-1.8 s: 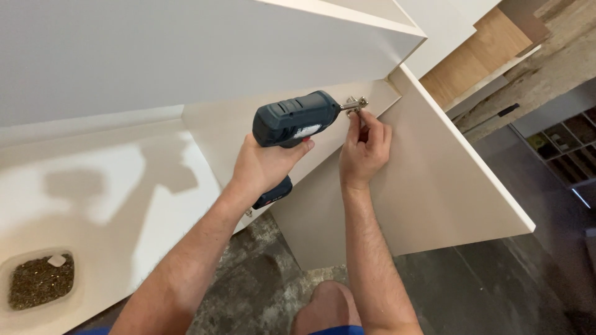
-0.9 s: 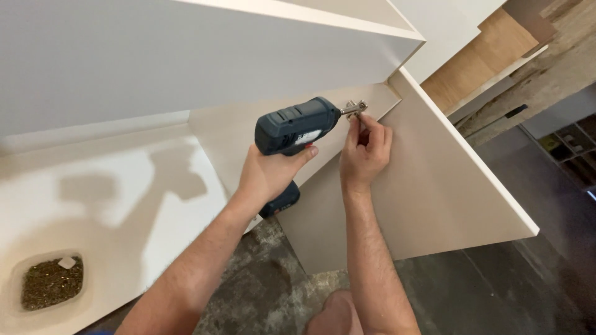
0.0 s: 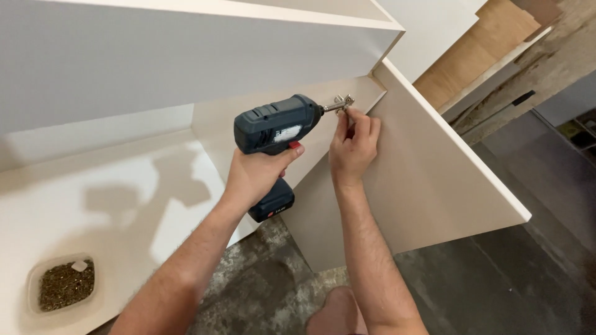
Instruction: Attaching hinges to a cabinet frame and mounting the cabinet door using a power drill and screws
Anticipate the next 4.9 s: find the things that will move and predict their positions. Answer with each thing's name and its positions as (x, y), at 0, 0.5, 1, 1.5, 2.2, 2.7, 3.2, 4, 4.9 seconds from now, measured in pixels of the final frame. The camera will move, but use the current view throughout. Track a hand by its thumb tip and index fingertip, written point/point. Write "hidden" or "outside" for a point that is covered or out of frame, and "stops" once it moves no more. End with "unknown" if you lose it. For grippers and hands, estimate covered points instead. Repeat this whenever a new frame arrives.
dark blue cordless drill: (276, 132) (277, 129) (284, 129) (278, 133) (69, 241) outside (30, 247) (210, 185) (266, 144)
small screw: hidden hidden hidden hidden hidden hidden hidden (295, 156) (336, 111)
left hand: (303, 145)/(290, 165) (302, 143)/(290, 158) (300, 145)/(290, 147) (301, 145)/(290, 162) (132, 233)/(114, 266) (46, 279)/(34, 291) (76, 247)/(61, 247) (237, 199)/(227, 209) (295, 156)/(282, 174)
right hand: (348, 113)/(350, 113) (345, 112)/(348, 112) (344, 113)/(348, 113) (340, 112)/(344, 111) (186, 218)/(184, 215) (80, 283)/(77, 292) (63, 293)/(69, 296) (300, 157)/(294, 154) (357, 116)/(360, 108)

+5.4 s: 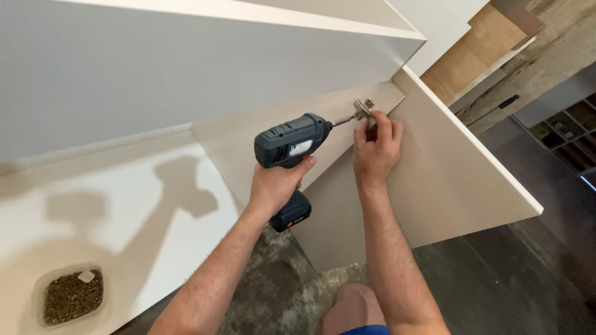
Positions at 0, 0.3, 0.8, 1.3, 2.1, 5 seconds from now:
dark blue cordless drill: (291, 149) (290, 147) (303, 143) (303, 145) (166, 207) (328, 47)
white cabinet door: (426, 181) (426, 181) (426, 181) (426, 181) (426, 181) (430, 117)
left hand: (318, 156)/(305, 177) (314, 156)/(303, 176) (311, 158)/(305, 164) (315, 154)/(306, 158) (182, 219)/(162, 209) (457, 150)/(425, 152)
right hand: (369, 121)/(372, 113) (368, 121)/(372, 114) (368, 121)/(371, 113) (367, 120)/(370, 114) (302, 228)/(305, 213) (496, 160)/(484, 175)

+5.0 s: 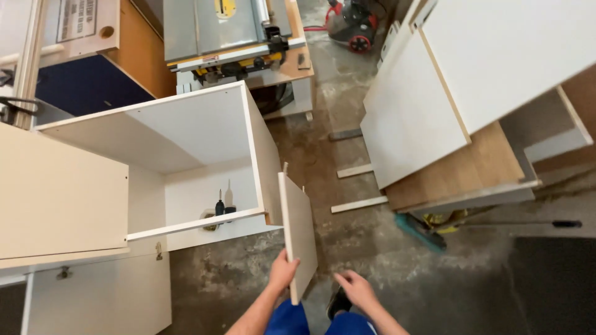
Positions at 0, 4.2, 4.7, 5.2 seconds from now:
white cabinet door: (299, 234) (236, 285) (240, 274) (239, 258)
right hand: (336, 276)/(339, 279) (262, 291)/(271, 295) (261, 286)/(269, 292) (261, 279)/(267, 288)

